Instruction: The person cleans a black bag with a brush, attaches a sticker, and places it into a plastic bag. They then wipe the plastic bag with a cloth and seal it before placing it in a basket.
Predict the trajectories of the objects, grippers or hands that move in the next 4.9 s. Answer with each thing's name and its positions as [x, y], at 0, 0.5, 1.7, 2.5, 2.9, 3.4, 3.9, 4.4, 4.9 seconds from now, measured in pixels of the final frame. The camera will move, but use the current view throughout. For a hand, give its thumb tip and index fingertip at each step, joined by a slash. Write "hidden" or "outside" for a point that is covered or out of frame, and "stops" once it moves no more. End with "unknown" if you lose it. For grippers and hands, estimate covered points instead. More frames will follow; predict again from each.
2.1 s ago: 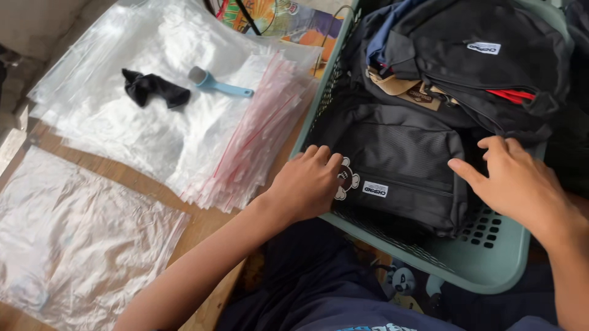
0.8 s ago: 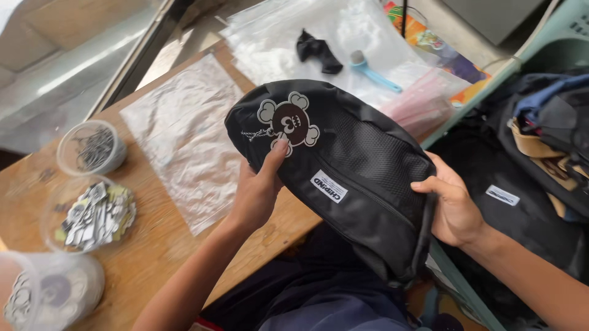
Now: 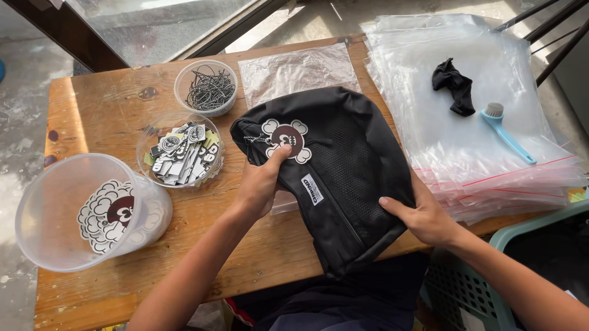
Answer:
black pouch with skull tag: [331, 175] [342, 187] [347, 191] [350, 206] [404, 229] [415, 226] [402, 233] [398, 237] [348, 203]
clear zip plastic bag: [304, 115] [304, 115] [304, 115] [304, 115] [304, 115] [307, 120] [309, 115] [317, 111] [307, 109]
left hand: [291, 145]/[289, 142] [307, 154]/[305, 146] [309, 152]/[307, 151] [343, 152]/[342, 152] [338, 199]/[337, 189] [327, 197]/[320, 194] [328, 159]/[329, 163] [356, 161]/[353, 160] [329, 172]/[326, 170]
right hand: [384, 198]/[384, 160] [367, 164]/[386, 141] [357, 152]/[365, 153] [337, 205]/[360, 171] [400, 198]/[416, 180] [413, 199]/[431, 183] [393, 215]/[398, 198] [384, 203]/[386, 187] [373, 160]/[396, 145]

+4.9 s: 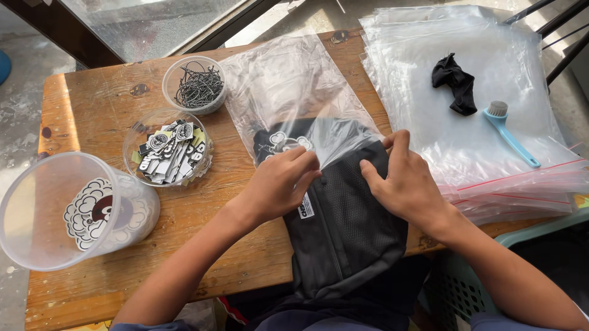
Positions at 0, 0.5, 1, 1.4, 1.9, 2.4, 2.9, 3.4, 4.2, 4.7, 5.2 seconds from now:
black pouch with skull tag: [336, 204] [327, 199] [316, 188] [307, 162] [310, 148] [309, 118] [312, 118] [310, 119] stops
clear zip plastic bag: [299, 106] [297, 107] [291, 100] [293, 101] [297, 106] [305, 110] [309, 116] [307, 118] [299, 124] stops
left hand: [316, 172]/[312, 170] [296, 207]/[287, 187] [292, 254]/[285, 176] [291, 215]/[280, 184] [289, 236]/[288, 173] [279, 194]/[277, 164] [265, 199]/[264, 171] [284, 195]/[268, 184] [192, 199]/[168, 175] [210, 198]/[207, 178] [296, 199]/[306, 174]
right hand: [362, 160]/[387, 145] [364, 164]/[369, 146] [369, 252]/[356, 157] [361, 203]/[360, 162] [353, 215]/[350, 155] [367, 176]/[355, 165] [385, 180]/[368, 168] [385, 177]/[365, 168] [222, 162]/[222, 149] [182, 131]/[186, 130] [327, 160]/[313, 153]

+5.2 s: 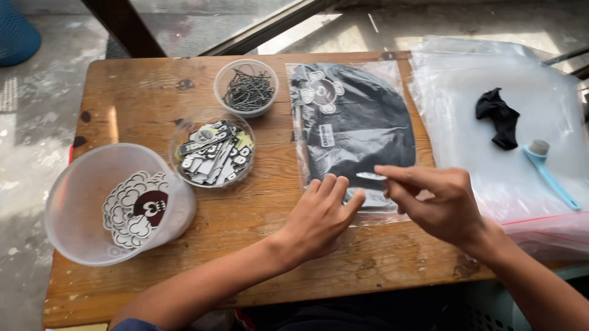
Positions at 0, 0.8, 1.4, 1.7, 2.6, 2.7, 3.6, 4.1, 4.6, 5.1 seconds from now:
clear zip plastic bag: [352, 138] [366, 129] [356, 132] [356, 132] [362, 139] stops
small square white sticker: [370, 176] [351, 132] [357, 143] stops
left hand: [342, 216]/[358, 192] [359, 198]/[358, 194] [342, 207]/[335, 189] [344, 208]/[334, 190] [358, 223]/[355, 201] [358, 222]/[355, 203] [354, 224]/[354, 207] [352, 226]/[353, 207] [355, 229]/[357, 209] [356, 228]/[357, 210]
right hand: [389, 182]/[378, 173] [342, 229]/[368, 171] [440, 209]/[438, 201] [439, 204]/[443, 206] [447, 211]/[453, 217] [445, 210]/[450, 217] [441, 208]/[446, 218] [434, 209]/[441, 219] [435, 211]/[438, 220] [426, 216]/[431, 227]

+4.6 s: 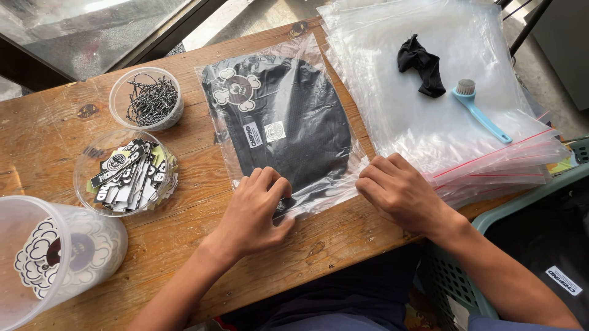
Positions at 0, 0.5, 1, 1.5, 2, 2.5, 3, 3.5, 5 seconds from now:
right hand: [360, 181]/[365, 189] [353, 188]/[361, 197] [349, 190]/[351, 199] [342, 193]/[344, 200] [333, 197]/[337, 205] [326, 198]/[330, 204] [316, 201]/[321, 207] [317, 203]/[324, 207] [317, 201]/[317, 203]

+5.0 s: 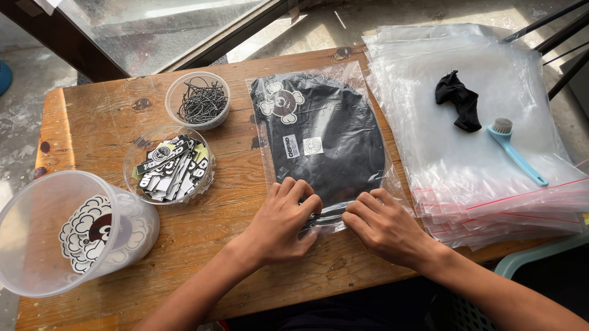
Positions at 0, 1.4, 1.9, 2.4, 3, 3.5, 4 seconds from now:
right hand: [348, 216]/[347, 219] [338, 217]/[343, 224] [348, 217]/[353, 220] [349, 215]/[352, 218] [346, 216]/[347, 218] [336, 220]/[344, 221] [331, 221]/[340, 222]

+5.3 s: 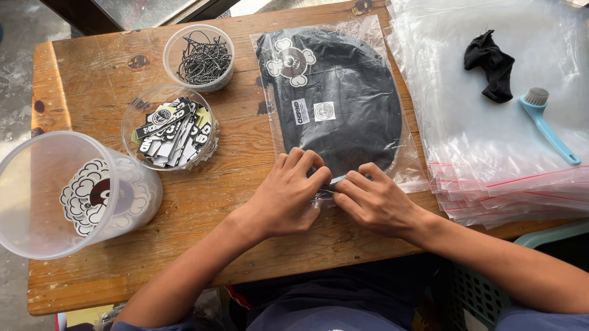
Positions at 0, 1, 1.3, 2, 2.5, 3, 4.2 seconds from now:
black pouch with skull tag: [332, 109] [330, 109] [330, 109] [329, 109] [329, 109] [329, 109] [352, 123]
clear zip plastic bag: [332, 109] [330, 109] [330, 109] [329, 109] [329, 109] [329, 109] [347, 130]
small square white sticker: [324, 111] [324, 111] [324, 111] [324, 111] [324, 111] [324, 111] [337, 118]
left hand: [316, 204]/[322, 186] [301, 206]/[312, 184] [291, 213]/[313, 181] [292, 217]/[313, 180] [293, 217]/[312, 180] [291, 218]/[310, 179] [315, 182]/[305, 180]
right hand: [336, 195]/[341, 199] [327, 196]/[330, 199] [324, 200]/[331, 202] [311, 203]/[322, 201] [305, 206]/[317, 202] [304, 206]/[314, 203] [403, 48]/[418, 53]

